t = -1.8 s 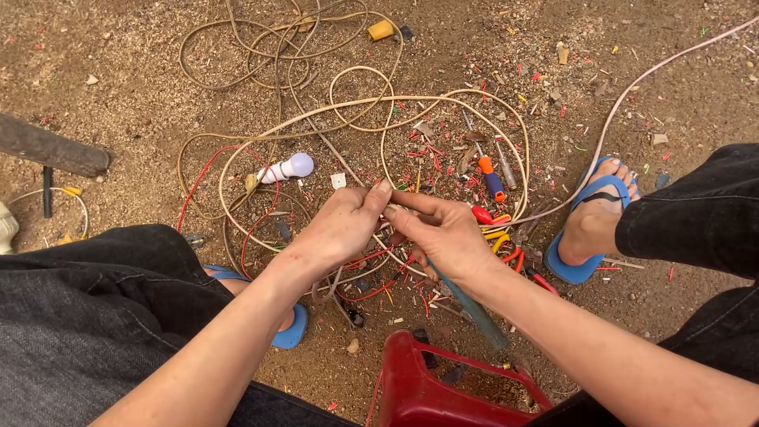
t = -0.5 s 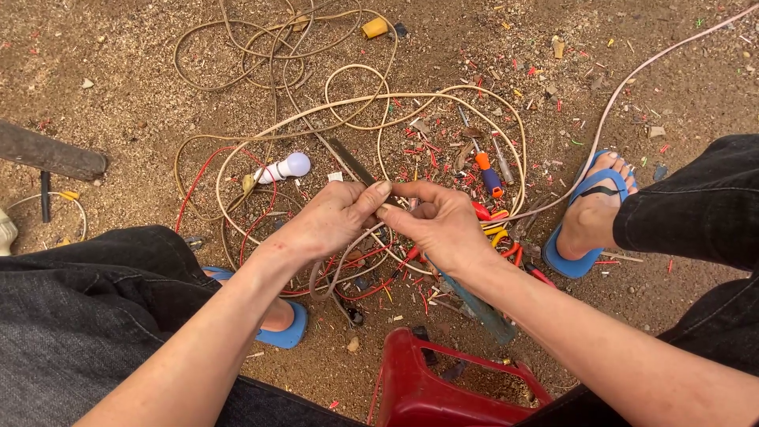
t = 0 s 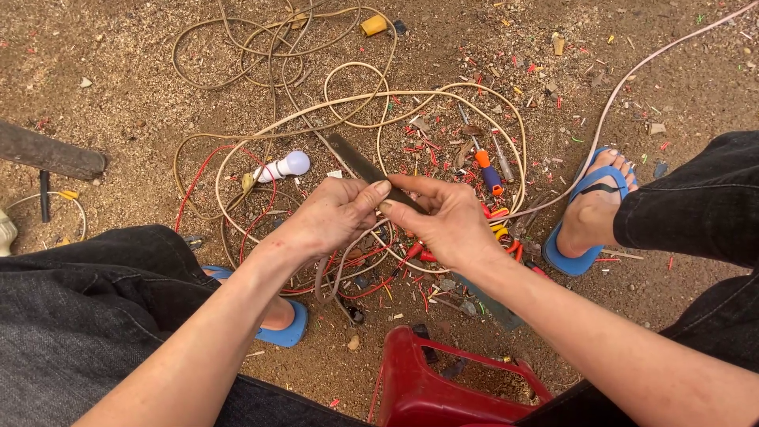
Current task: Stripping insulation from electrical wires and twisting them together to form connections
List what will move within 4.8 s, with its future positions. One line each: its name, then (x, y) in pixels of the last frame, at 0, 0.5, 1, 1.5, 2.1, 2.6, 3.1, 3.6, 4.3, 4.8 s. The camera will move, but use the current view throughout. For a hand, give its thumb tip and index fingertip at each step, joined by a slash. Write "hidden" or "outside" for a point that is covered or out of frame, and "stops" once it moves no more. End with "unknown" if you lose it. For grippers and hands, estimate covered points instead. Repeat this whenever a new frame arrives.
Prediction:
blue-handled knife: (422, 216) (462, 192) (431, 200) (434, 204) (447, 195) (443, 195) (439, 209) (441, 209) (439, 211) (435, 206)
pinkish-grey electrical cable: (337, 280) (325, 279) (316, 279) (315, 279) (327, 286) (331, 286) (336, 287) (336, 289) (328, 289) (344, 287)
left hand: (386, 184)/(383, 222) (347, 142)/(366, 145) (367, 161)/(380, 156) (362, 159)/(373, 159) (376, 159)/(390, 161) (385, 166)/(392, 168) (381, 164)/(386, 159) stops
right hand: (383, 207)/(391, 183) (451, 137)/(445, 150) (405, 141)/(391, 160) (407, 133)/(399, 166) (410, 141)/(396, 146) (403, 149)/(416, 164) (397, 164)/(414, 177) (403, 160)/(422, 172) (402, 164)/(416, 172) (394, 169)/(409, 173)

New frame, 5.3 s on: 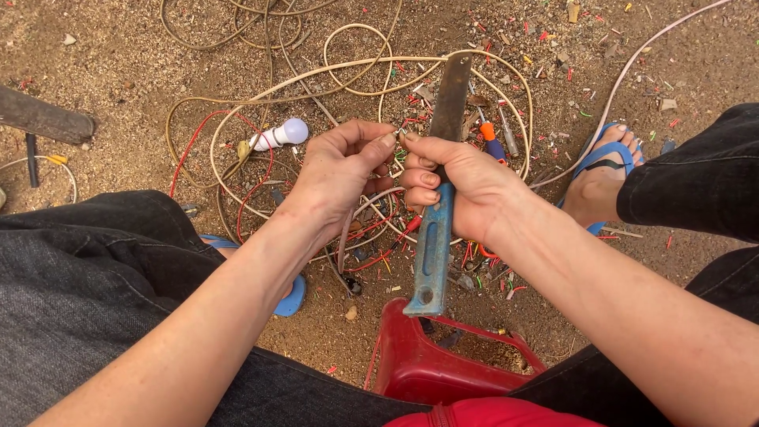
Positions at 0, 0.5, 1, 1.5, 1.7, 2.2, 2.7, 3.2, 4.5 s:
blue-handled knife: (441, 185) (446, 177) (438, 159) (435, 157) (436, 169) (434, 196) (441, 195) (443, 192) (420, 211)
pinkish-grey electrical cable: (340, 261) (346, 263) (334, 260) (342, 263) (349, 265) (363, 267) (336, 264) (324, 264) (315, 267)
left hand: (389, 138)/(392, 132) (391, 134)/(399, 144) (379, 129)/(382, 148) (378, 129)/(381, 144) (379, 136)/(384, 149) (386, 134)/(389, 151) (391, 151)/(393, 138) (370, 137)/(386, 154) (371, 158)/(390, 175)
right hand: (407, 140)/(414, 145) (407, 138)/(411, 143) (394, 146)/(393, 147) (398, 155)/(399, 156) (400, 162)/(399, 162) (394, 153)/(406, 162) (403, 143)/(419, 157) (414, 127)/(405, 155) (393, 154)/(390, 162)

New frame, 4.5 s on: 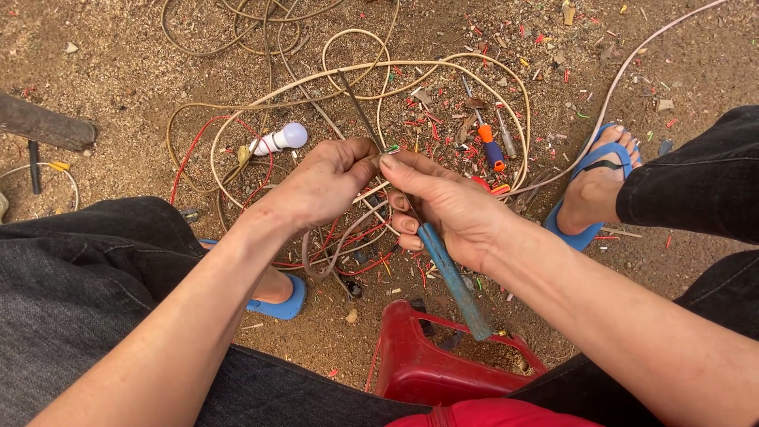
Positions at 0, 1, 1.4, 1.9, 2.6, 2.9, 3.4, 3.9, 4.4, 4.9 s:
blue-handled knife: (415, 213) (420, 211) (415, 208) (415, 198) (518, 160) (467, 154) (452, 183) (439, 197) (440, 159) (432, 159)
pinkish-grey electrical cable: (311, 270) (334, 268) (318, 275) (326, 274) (331, 285) (329, 277) (336, 270) stops
left hand: (366, 161)/(385, 178) (382, 169)/(397, 181) (371, 160)/(392, 173) (373, 158)/(395, 162) (380, 168)/(395, 189) (378, 152)/(395, 167) (383, 157)/(400, 167) (378, 163)/(395, 162) (375, 150)/(390, 138) (376, 160)/(393, 150)
right hand: (387, 157)/(384, 165) (386, 154)/(393, 166) (382, 155)/(408, 144) (380, 159)/(407, 142) (498, 91)/(534, 77) (418, 133)/(430, 134) (405, 141)/(424, 155) (399, 165)/(411, 167) (402, 153)/(407, 157) (397, 151)/(402, 166)

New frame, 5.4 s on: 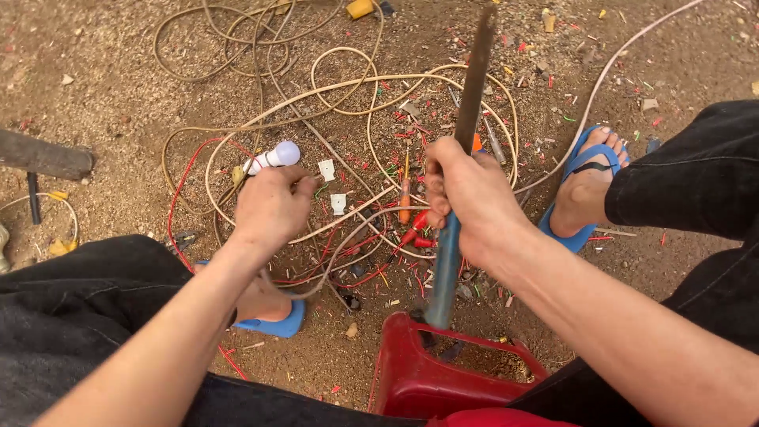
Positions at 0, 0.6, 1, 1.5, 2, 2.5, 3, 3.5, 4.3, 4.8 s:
blue-handled knife: (458, 172) (441, 189) (425, 204) (422, 200) (421, 206) stops
pinkish-grey electrical cable: (299, 295) (321, 275) (332, 291) (328, 291) (334, 299) (342, 305) (327, 294) (315, 289) (304, 290) (304, 288)
left hand: (309, 183)/(314, 184) (361, 151)/(384, 169) (357, 142)/(375, 166) (365, 141)/(367, 164) (366, 158)/(365, 168) (375, 161)/(378, 173) (376, 164)/(387, 186) (372, 158)/(384, 169) (375, 165)/(389, 180) (375, 157)/(386, 182)
right hand: (432, 149)/(433, 165) (404, 172)/(399, 168) (393, 148)/(379, 169) (395, 161)/(379, 148) (390, 171)/(379, 163) (390, 166)/(391, 167) (391, 165)/(394, 167) (393, 157)/(391, 151) (392, 159)/(391, 161) (390, 157)/(387, 158)

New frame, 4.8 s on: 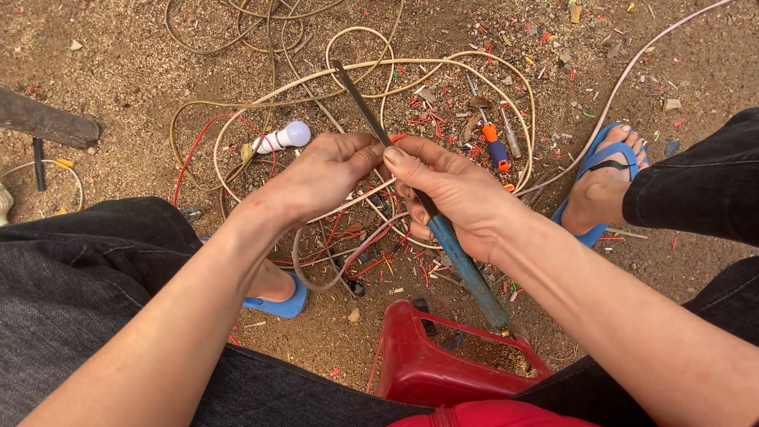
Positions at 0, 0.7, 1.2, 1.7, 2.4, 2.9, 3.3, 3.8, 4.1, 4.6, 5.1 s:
pinkish-grey electrical cable: (304, 281) (300, 277) (304, 280) (304, 280) (315, 289) (322, 292) (321, 289) (314, 287) (314, 292) stops
left hand: (375, 149)/(386, 175) (375, 152)/(381, 178) (376, 155)/(386, 177) (367, 149)/(381, 162) (368, 151)/(389, 169) (367, 155)/(387, 169) (366, 136)/(386, 154) (367, 144)/(389, 163) (371, 153)/(387, 172) (365, 167)/(378, 189) (361, 165)/(382, 179)
right hand: (391, 149)/(388, 150) (396, 150)/(386, 150) (393, 152)/(389, 152) (382, 165)/(394, 143) (389, 157)/(392, 140) (392, 158)/(389, 140) (391, 154)/(396, 125) (393, 159)/(396, 134) (391, 163)/(392, 144) (388, 180)/(386, 157) (387, 178)/(389, 148)

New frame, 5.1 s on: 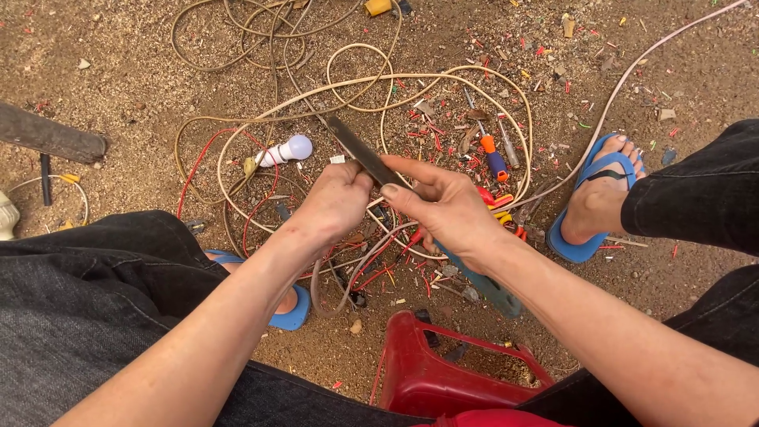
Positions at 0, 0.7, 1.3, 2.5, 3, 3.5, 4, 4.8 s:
pinkish-grey electrical cable: (317, 304) (319, 306) (317, 299) (305, 296) (302, 296) (304, 294) (310, 295) (320, 297)
left hand: (363, 179)/(384, 191) (361, 178)/(375, 186) (361, 152)/(366, 150) (367, 164)/(378, 187) (368, 176)/(378, 192) (366, 176)/(378, 195) (363, 166)/(379, 183) (367, 159)/(390, 166)
right hand: (388, 191)/(390, 162) (386, 189)/(383, 161) (393, 181)/(392, 177) (388, 175)/(383, 169) (389, 177)/(387, 181) (380, 186)/(412, 166) (374, 185)/(385, 144) (384, 177)/(386, 149)

